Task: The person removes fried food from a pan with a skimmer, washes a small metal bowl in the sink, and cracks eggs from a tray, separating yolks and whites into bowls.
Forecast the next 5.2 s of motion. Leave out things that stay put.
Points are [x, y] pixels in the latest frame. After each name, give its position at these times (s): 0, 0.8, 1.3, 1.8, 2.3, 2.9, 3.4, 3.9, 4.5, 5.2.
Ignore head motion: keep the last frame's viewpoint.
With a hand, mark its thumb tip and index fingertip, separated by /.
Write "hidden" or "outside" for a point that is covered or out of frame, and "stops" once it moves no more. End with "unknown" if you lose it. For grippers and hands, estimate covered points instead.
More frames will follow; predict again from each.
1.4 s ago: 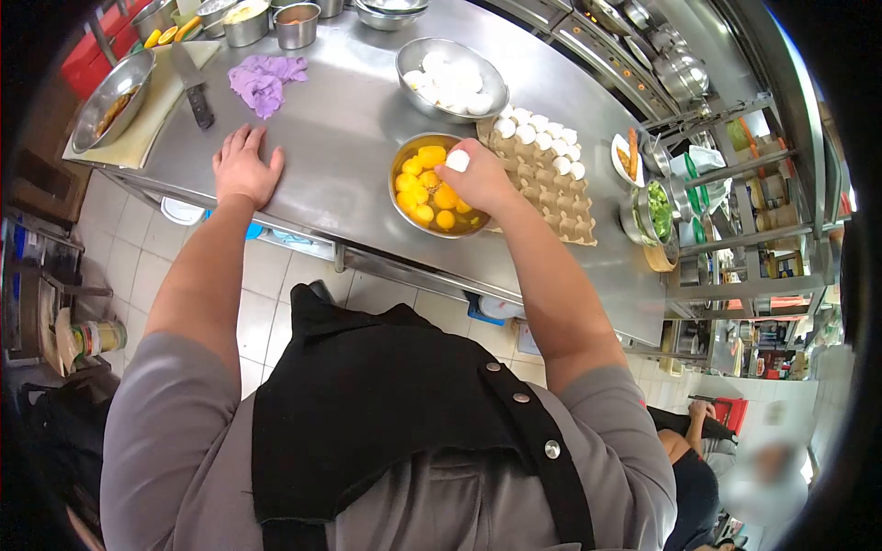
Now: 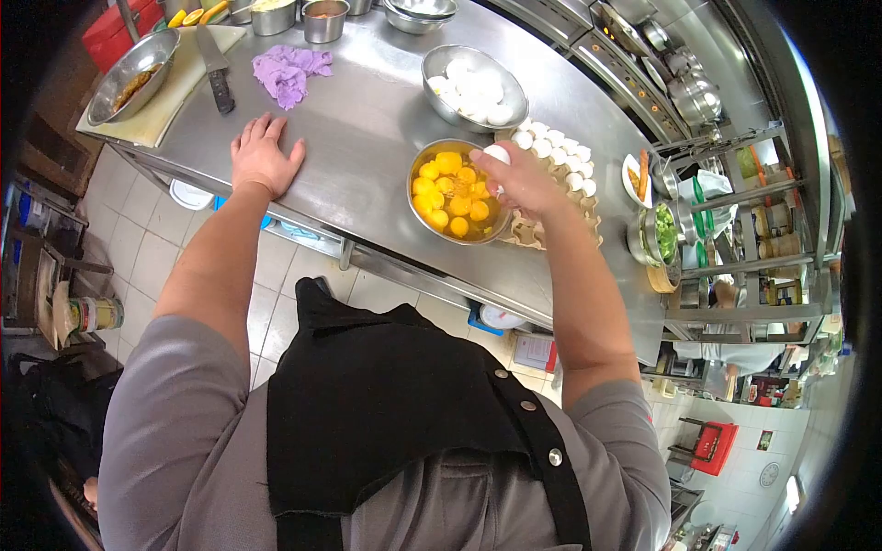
white egg: [522, 139] [522, 139] [548, 143] [626, 227] [600, 330] [547, 186] [495, 168] [486, 175] [467, 178] [500, 161]
right hand: [473, 156]/[485, 166] [547, 64]/[547, 64] [537, 147]/[548, 146] [632, 230]/[616, 218] [590, 326]/[607, 322] [517, 194]/[533, 175] [476, 177]/[491, 157] [471, 187]/[485, 165] [470, 184]/[477, 163] [482, 161]/[498, 157]

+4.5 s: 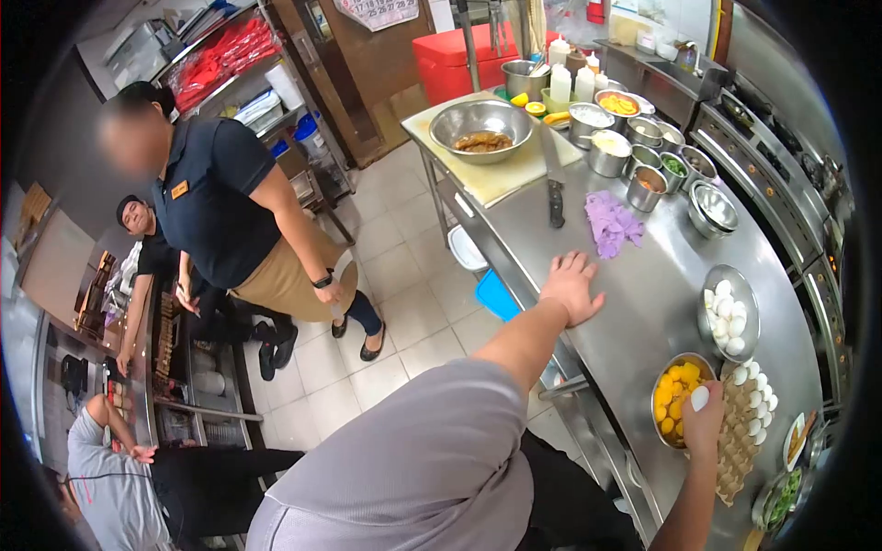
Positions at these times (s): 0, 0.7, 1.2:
white egg: [700, 398] [720, 395] [806, 364]
right hand: [692, 399]/[705, 385] [710, 386]/[720, 386] [793, 342]/[807, 338]

